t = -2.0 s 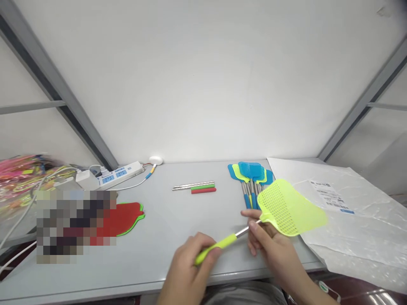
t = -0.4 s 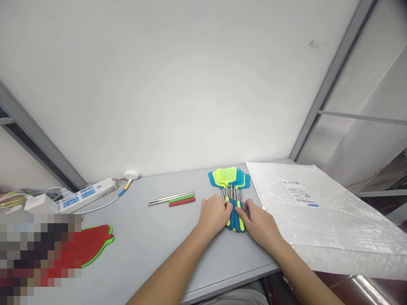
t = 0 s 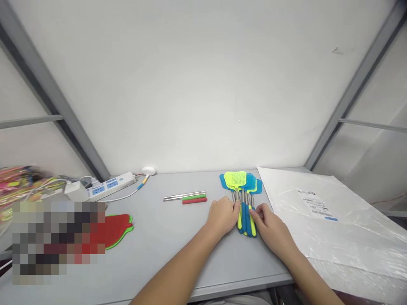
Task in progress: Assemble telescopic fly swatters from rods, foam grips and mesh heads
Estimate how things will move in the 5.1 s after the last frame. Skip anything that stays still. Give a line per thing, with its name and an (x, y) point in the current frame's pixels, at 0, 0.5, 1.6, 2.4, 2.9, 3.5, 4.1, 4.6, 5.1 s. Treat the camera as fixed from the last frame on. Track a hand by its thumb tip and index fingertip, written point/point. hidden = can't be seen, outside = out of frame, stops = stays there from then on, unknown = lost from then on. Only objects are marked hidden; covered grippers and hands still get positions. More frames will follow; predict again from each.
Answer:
red mesh swatter head: (108, 232) (108, 232) (108, 232) (108, 232) (108, 232) (108, 232) (108, 232) (108, 232) (121, 235)
red foam grip: (195, 201) (195, 201) (181, 213) (187, 231) (191, 235) (193, 231) (192, 233) (204, 240) (217, 247)
telescopic metal rod: (184, 194) (184, 194) (184, 173) (174, 194) (180, 215) (172, 214) (173, 219) (175, 226) (190, 266)
left hand: (239, 200)/(235, 215) (183, 217)/(184, 218) (178, 215)/(181, 215) (186, 233)/(186, 241) (191, 241)/(188, 247) (192, 239)/(186, 249) (191, 240)/(187, 249) (184, 247)/(188, 240) (132, 244)/(135, 233)
right hand: (252, 209)/(257, 216) (229, 221)/(237, 222) (188, 181)/(188, 182) (164, 196)/(159, 202) (161, 211)/(161, 209) (167, 188)/(170, 204) (169, 194)/(171, 211) (162, 230)/(162, 234) (195, 263)/(186, 257)

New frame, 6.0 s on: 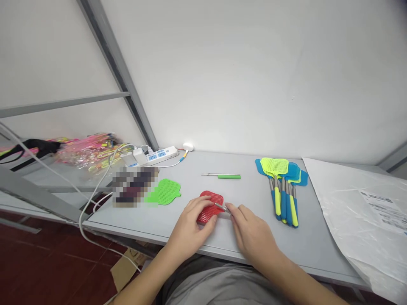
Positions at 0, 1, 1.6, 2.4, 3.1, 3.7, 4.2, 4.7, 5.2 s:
red mesh swatter head: (209, 208) (202, 204) (196, 197) (213, 183) (200, 184) (201, 184) (204, 188) (207, 183) (194, 185)
red foam grip: hidden hidden hidden hidden hidden hidden hidden (272, 259) (254, 227)
telescopic metal rod: (221, 207) (228, 207) (224, 213) (241, 208) (232, 210) (232, 211) (237, 214) (234, 216) (231, 214)
left hand: (214, 216)/(216, 205) (199, 204)/(203, 198) (178, 190)/(176, 189) (219, 196)/(226, 193) (205, 197)/(208, 191) (217, 200)/(218, 197) (223, 204)/(223, 202) (218, 203)/(223, 205) (214, 202)/(219, 201)
right hand: (236, 219)/(226, 206) (241, 219)/(230, 205) (237, 223)/(226, 211) (244, 216)/(235, 205) (240, 220)/(230, 209) (242, 221)/(233, 208) (242, 222)/(231, 222) (236, 215)/(234, 231) (241, 225)/(241, 231)

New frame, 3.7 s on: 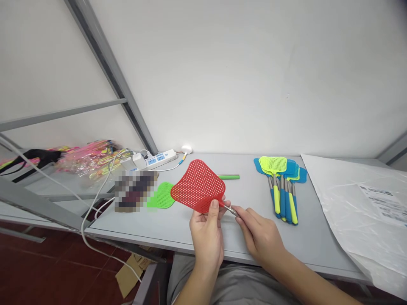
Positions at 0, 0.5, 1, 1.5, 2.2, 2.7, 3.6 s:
red mesh swatter head: (198, 186) (202, 190) (205, 185) (192, 188) (183, 194) (204, 203) (104, 201)
red foam grip: hidden hidden (270, 257) (253, 227) (249, 230) (260, 231) (269, 231)
telescopic metal rod: (231, 211) (235, 214) (232, 217) (230, 214) (226, 219) (243, 221) (199, 217)
left hand: (215, 201)/(216, 198) (221, 205)/(221, 203) (217, 203)/(221, 205) (212, 204)/(217, 202) (204, 204)/(216, 206) (235, 217)/(244, 211) (135, 202)/(152, 202)
right hand: (241, 221)/(232, 208) (240, 222)/(230, 222) (234, 215)/(232, 231) (240, 225)/(241, 230) (240, 224)/(241, 244) (246, 224)/(238, 224) (256, 232)/(253, 235)

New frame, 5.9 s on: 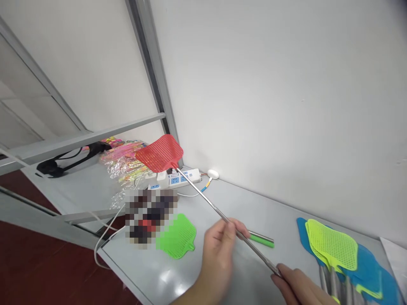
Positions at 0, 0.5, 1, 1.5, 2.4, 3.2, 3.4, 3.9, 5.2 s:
red mesh swatter head: (161, 153) (125, 149) (150, 159) (167, 173) (183, 198) (217, 214) (205, 202) hidden (363, 251)
red foam grip: hidden hidden hidden hidden hidden (283, 289) (273, 273) hidden outside
telescopic metal rod: (226, 219) (256, 250) (255, 231) (252, 232) (269, 257) (255, 259) (238, 236) hidden (360, 287)
bunch of blue and yellow fly swatters: (350, 276) (350, 276) (350, 276) (350, 276) (350, 276) (350, 276) (350, 276) (350, 276) (339, 280)
left hand: (231, 221)/(245, 233) (199, 199)/(205, 205) (221, 211)/(231, 213) (254, 231)/(262, 236) (195, 198)/(196, 200) (233, 225)/(237, 225) (219, 213)/(226, 211) (318, 267)/(335, 274) outside/(349, 293)

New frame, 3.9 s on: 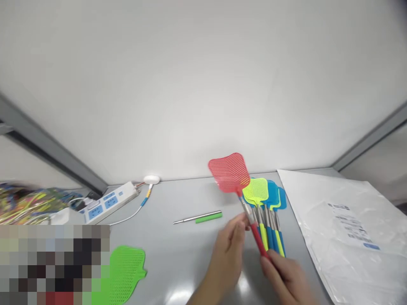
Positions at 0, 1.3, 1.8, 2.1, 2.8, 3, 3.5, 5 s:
red mesh swatter head: hidden (271, 187) (248, 186) stops
red foam grip: hidden (274, 230) (250, 228) stops
green foam grip: (209, 218) (209, 218) (209, 218) (209, 218) (209, 218) (205, 235) (195, 273) (244, 292)
telescopic metal rod: hidden (273, 211) (249, 209) stops
telescopic metal rod: (198, 217) (198, 217) (198, 217) (198, 217) (198, 217) (193, 230) (203, 237) outside
bunch of blue and yellow fly swatters: (269, 216) (265, 214) (250, 212) (243, 209) (246, 215) stops
left hand: (241, 223)/(252, 219) (272, 244)/(267, 220) (262, 245)/(255, 221) (250, 239)/(244, 215) (212, 241)/(212, 223) (203, 262)/(204, 241) (187, 284)/(184, 264) outside

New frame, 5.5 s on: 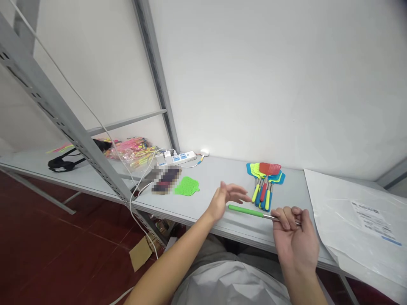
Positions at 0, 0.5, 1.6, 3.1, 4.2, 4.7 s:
green mesh swatter head: (186, 186) (186, 186) (186, 186) (186, 186) (315, 187) (310, 194)
green foam grip: (245, 211) (250, 221) (258, 223) hidden hidden hidden
telescopic metal rod: (282, 219) (293, 232) (287, 222) (180, 181) (261, 217) (261, 218)
left hand: (225, 183)/(249, 195) (220, 184)/(254, 204) (244, 225)/(241, 230) (182, 191)/(192, 191) (258, 223)/(260, 234) (263, 224)/(266, 234)
right hand: (301, 210)/(296, 215) (307, 217)/(302, 232) (289, 207)/(294, 215) (192, 200)/(191, 188) (308, 199)/(308, 196) (298, 202)/(293, 197)

